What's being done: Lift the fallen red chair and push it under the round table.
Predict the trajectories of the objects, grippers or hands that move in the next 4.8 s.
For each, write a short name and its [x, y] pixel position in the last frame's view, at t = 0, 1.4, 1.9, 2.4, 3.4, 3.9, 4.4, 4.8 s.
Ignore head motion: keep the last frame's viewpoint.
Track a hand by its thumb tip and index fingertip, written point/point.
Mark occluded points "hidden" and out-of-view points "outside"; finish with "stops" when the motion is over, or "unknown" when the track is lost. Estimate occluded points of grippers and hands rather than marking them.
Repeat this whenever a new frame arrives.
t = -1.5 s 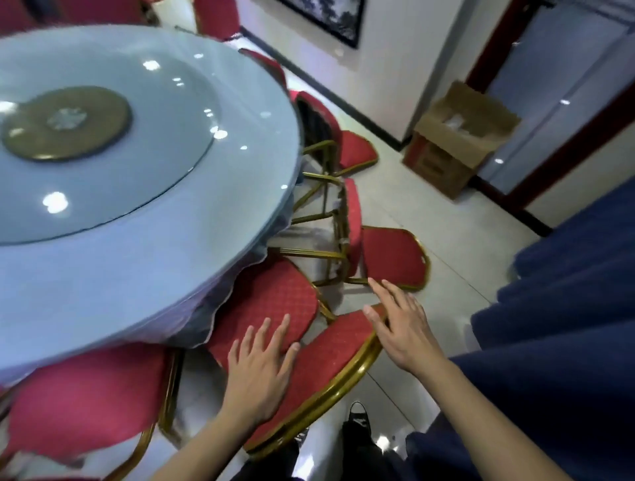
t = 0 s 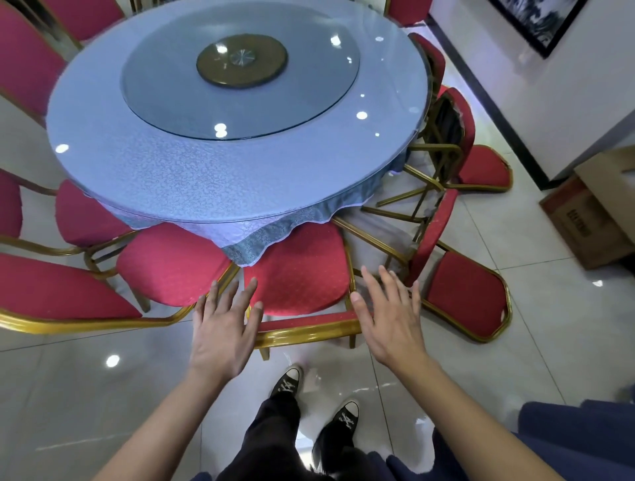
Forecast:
left hand: [257, 301]/[251, 277] [580, 204]/[566, 187] outside/[620, 162] outside outside/[617, 126] outside/[616, 139] outside/[618, 214] [557, 274]/[533, 271]
right hand: [359, 293]/[366, 265] outside outside outside outside outside/[623, 117] [628, 182]/[605, 169] [547, 242]/[532, 229]

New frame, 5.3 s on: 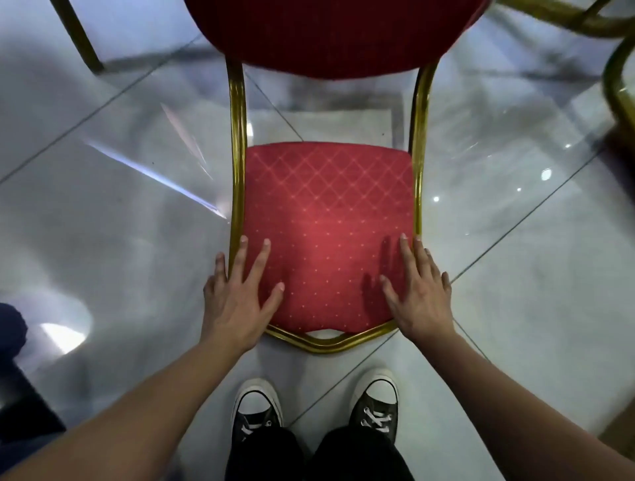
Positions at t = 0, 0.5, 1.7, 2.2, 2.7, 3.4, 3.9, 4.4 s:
red chair with gold frame: [327, 154] [329, 169] [377, 27] outside hidden hidden outside outside
right hand: [380, 274]/[406, 236] [365, 275]/[403, 234] unknown

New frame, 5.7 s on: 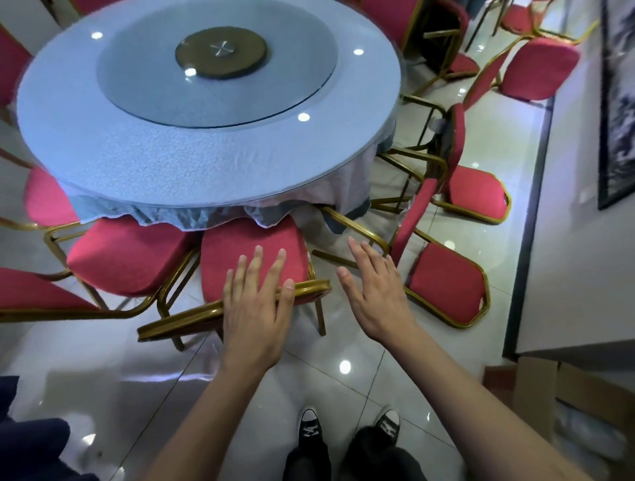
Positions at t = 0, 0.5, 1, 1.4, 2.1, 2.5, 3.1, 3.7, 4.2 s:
red chair with gold frame: [422, 248] [422, 248] [422, 248] [422, 248] [422, 248] [422, 248] [422, 248] [422, 248] [426, 269]
left hand: [286, 281]/[280, 250] [430, 254]/[412, 222] [528, 239]/[503, 209] [562, 227]/[540, 200] [560, 170]/[534, 156] [548, 174]/[526, 158] [503, 245]/[482, 238] [463, 285]/[447, 279] [452, 297]/[435, 289]
right hand: [343, 268]/[351, 238] [480, 248]/[478, 221] [575, 234]/[566, 213] [610, 225]/[605, 206] [593, 170]/[589, 158] [590, 164]/[582, 150] [513, 226]/[504, 212] [473, 272]/[466, 254] [464, 276]/[456, 257]

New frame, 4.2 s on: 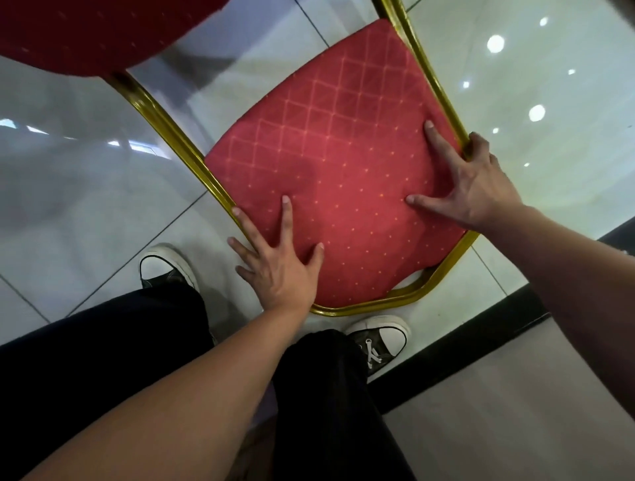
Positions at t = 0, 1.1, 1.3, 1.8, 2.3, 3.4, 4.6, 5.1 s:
red chair with gold frame: [298, 119] outside outside hidden hidden hidden hidden hidden
left hand: [323, 240]/[283, 197] [327, 400]/[161, 261] unknown
right hand: [406, 199]/[433, 123] outside unknown

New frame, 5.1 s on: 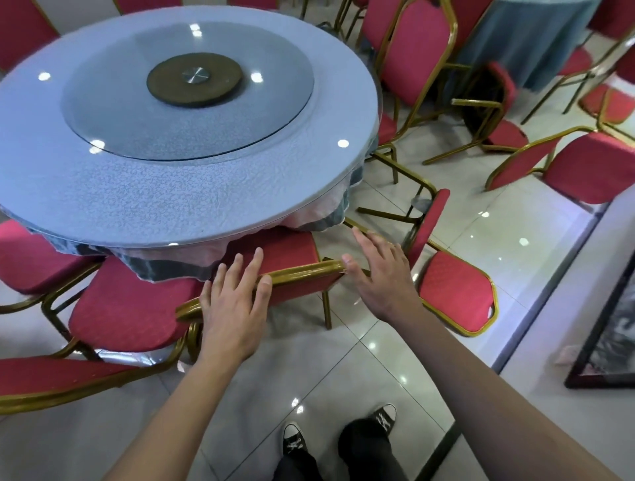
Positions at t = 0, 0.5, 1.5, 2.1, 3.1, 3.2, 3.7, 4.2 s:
left hand: [267, 276]/[261, 248] [419, 239]/[403, 212] [573, 181]/[553, 162] [581, 149]/[556, 131] [559, 127]/[533, 116] [555, 124]/[529, 114] [555, 133]/[525, 129] [573, 143]/[538, 144]
right hand: [351, 255]/[358, 227] [460, 236]/[455, 211] [585, 191]/[586, 174] [591, 152]/[586, 133] [565, 128]/[557, 109] [560, 126]/[552, 107] [548, 127]/[528, 114] [563, 128]/[539, 115]

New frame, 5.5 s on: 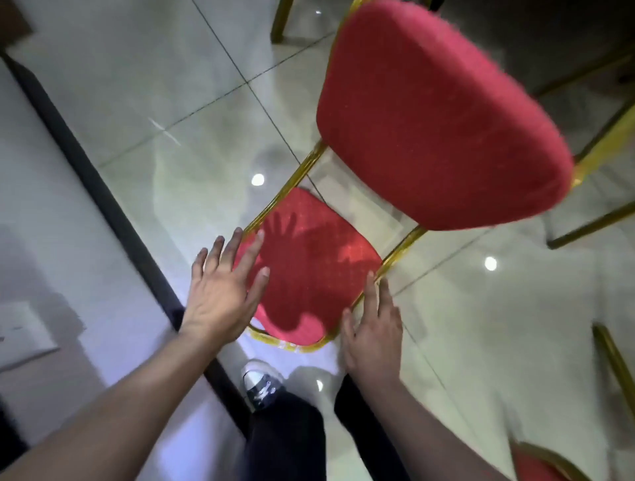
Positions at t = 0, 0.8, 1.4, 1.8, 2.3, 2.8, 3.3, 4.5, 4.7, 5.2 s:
red chair with gold frame: [367, 193] [345, 225] [347, 211] [356, 204] [391, 182] [534, 136] hidden hidden hidden hidden
left hand: [264, 268]/[257, 232] [268, 257]/[264, 232] [251, 247]/[246, 218] [207, 266]/[195, 222] [124, 274]/[102, 191] unknown
right hand: [347, 308]/[372, 273] [315, 299]/[350, 283] [312, 302]/[350, 284] [304, 349]/[361, 318] [353, 421]/[432, 370] [623, 462]/[573, 373] unknown

